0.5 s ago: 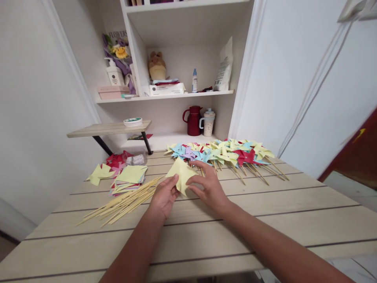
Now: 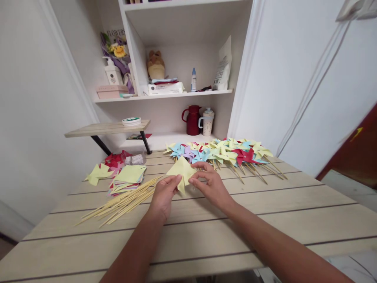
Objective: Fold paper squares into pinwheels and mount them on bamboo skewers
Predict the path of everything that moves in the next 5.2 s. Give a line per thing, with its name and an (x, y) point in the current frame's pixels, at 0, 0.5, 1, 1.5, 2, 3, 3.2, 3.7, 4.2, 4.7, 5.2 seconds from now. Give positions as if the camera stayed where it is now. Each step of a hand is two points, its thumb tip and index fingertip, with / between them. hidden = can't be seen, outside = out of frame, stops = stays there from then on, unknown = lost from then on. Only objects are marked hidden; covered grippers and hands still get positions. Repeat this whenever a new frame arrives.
yellow paper pinwheel: (182, 172) (183, 174) (182, 174) (188, 178) (191, 183) (194, 176) (194, 177) (192, 179) (184, 175) (179, 175) (182, 180)
left hand: (184, 177)/(184, 179) (186, 178)/(185, 182) (186, 177)/(185, 181) (188, 182)/(189, 186) (187, 179)/(188, 172) (190, 176)/(190, 173) (189, 176)/(186, 172) (190, 179)/(189, 177) (181, 175)/(180, 175) (176, 175)/(175, 175) (180, 178)/(179, 178)
right hand: (190, 179)/(191, 184) (191, 178)/(195, 185) (189, 179)/(193, 184) (191, 181)/(190, 165) (193, 180)/(193, 182) (195, 177)/(193, 173) (194, 178)/(193, 174) (191, 180)/(190, 177) (192, 180)/(193, 166) (192, 187)/(185, 179) (199, 182)/(186, 179)

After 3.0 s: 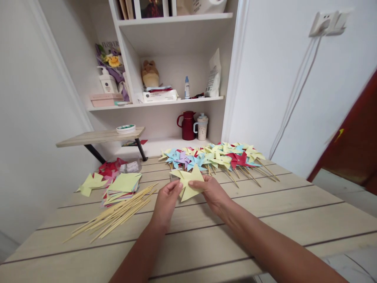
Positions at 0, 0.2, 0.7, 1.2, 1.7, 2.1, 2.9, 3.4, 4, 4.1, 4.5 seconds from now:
yellow paper pinwheel: (188, 183) (189, 184) (187, 186) (179, 182) (174, 182) (177, 187) stops
left hand: (184, 184)/(185, 180) (184, 183)/(182, 179) (185, 186)/(184, 184) (176, 183)/(176, 182) (171, 182)/(171, 182) (175, 185)/(174, 185) (177, 188)/(178, 186) (179, 187)/(181, 189) (177, 187)/(177, 186) (177, 187)/(178, 186) unknown
right hand: (189, 184)/(188, 180) (189, 184)/(188, 180) (186, 187)/(185, 184) (186, 187)/(188, 173) (187, 194)/(180, 187) (194, 189)/(181, 186) (189, 189)/(184, 187) (186, 194)/(185, 195) (192, 186)/(186, 187) (189, 191)/(184, 192) (187, 193)/(185, 194)

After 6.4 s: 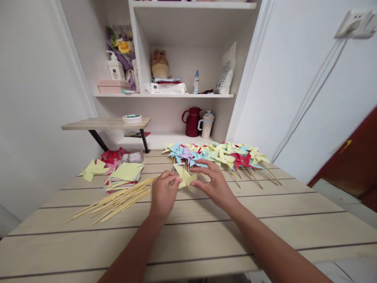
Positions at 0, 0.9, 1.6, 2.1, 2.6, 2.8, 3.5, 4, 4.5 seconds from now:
yellow paper pinwheel: (185, 178) (193, 174) (189, 179) (197, 175) (198, 190) (196, 191) (192, 188) (183, 178) (179, 175)
left hand: (181, 178)/(185, 181) (177, 172)/(167, 158) (191, 179)/(188, 175) (176, 169)/(171, 162) (197, 186)/(195, 184) (193, 183)/(193, 188) (194, 187)/(194, 189) (183, 179)/(181, 181) (180, 177)/(177, 178)
right hand: (190, 182)/(191, 172) (194, 175)/(193, 174) (191, 180)/(188, 178) (197, 177)/(196, 175) (200, 190)/(200, 189) (199, 191)/(199, 189) (195, 189)/(197, 187) (189, 169)/(186, 163) (189, 182)/(184, 166)

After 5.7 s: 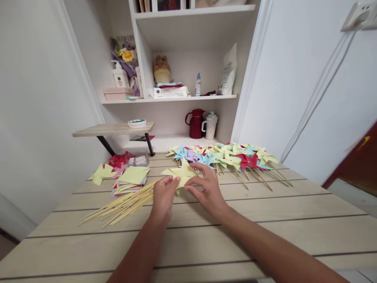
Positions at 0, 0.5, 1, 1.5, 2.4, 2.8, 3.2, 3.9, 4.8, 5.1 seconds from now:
yellow paper pinwheel: (182, 174) (182, 173) (184, 173) (184, 174) (180, 174) (183, 172) (185, 173) (185, 174) (186, 181) (191, 176)
left hand: (183, 178)/(181, 180) (184, 177)/(182, 180) (185, 178)/(183, 180) (186, 179)/(185, 181) (180, 176)/(178, 178) (183, 177)/(181, 179) (186, 178)/(184, 181) (188, 179)/(186, 183) (186, 182)/(189, 186) (181, 174)/(179, 166)
right hand: (186, 186)/(186, 186) (190, 179)/(191, 185) (190, 180)/(192, 186) (191, 180)/(193, 186) (182, 192)/(183, 180) (188, 180)/(189, 185) (189, 179)/(191, 183) (190, 180)/(192, 185) (192, 180)/(192, 182) (193, 176)/(198, 180)

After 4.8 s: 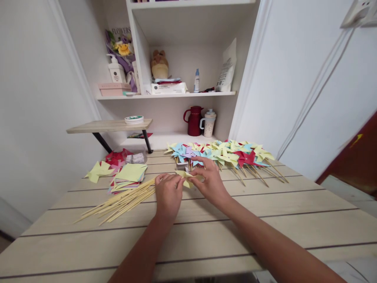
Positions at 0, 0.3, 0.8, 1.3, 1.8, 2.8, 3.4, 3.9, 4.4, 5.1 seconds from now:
yellow paper pinwheel: (184, 178) (189, 173) (190, 173) (186, 175) (175, 172) (183, 173) (183, 173) (184, 173) (185, 173) (190, 172)
left hand: (185, 179)/(187, 183) (179, 171)/(177, 163) (190, 175)/(188, 174) (186, 176)/(184, 178) (176, 172)/(175, 172) (184, 176)/(183, 178) (184, 176)/(183, 177) (184, 176)/(182, 177) (185, 176)/(184, 177) (188, 176)/(184, 173)
right hand: (190, 177)/(190, 179) (191, 173)/(196, 177) (191, 173)/(198, 177) (190, 175)/(192, 175) (187, 185)/(181, 180) (187, 177)/(190, 183) (189, 174)/(191, 176) (184, 182)/(186, 177) (186, 180)/(187, 175) (192, 173)/(193, 177)

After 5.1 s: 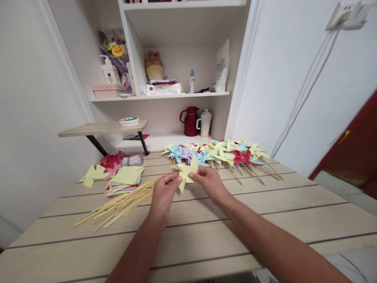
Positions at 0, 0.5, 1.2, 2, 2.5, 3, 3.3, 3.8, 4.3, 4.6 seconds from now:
yellow paper pinwheel: (187, 173) (186, 176) (188, 180) (180, 172) (172, 173) (174, 172) (171, 171) stops
left hand: (184, 177)/(181, 174) (181, 178)/(176, 170) (185, 183)/(187, 179) (177, 177)/(178, 178) (172, 176)/(170, 176) (173, 177)/(172, 178) (170, 175)/(170, 178) stops
right hand: (189, 174)/(190, 178) (188, 175)/(194, 181) (191, 178)/(193, 179) (194, 169)/(191, 163) (198, 175)/(196, 178) (200, 189)/(195, 192) (199, 189)/(195, 190) (198, 190)/(192, 190) (195, 190)/(191, 193) (192, 192)/(191, 193)

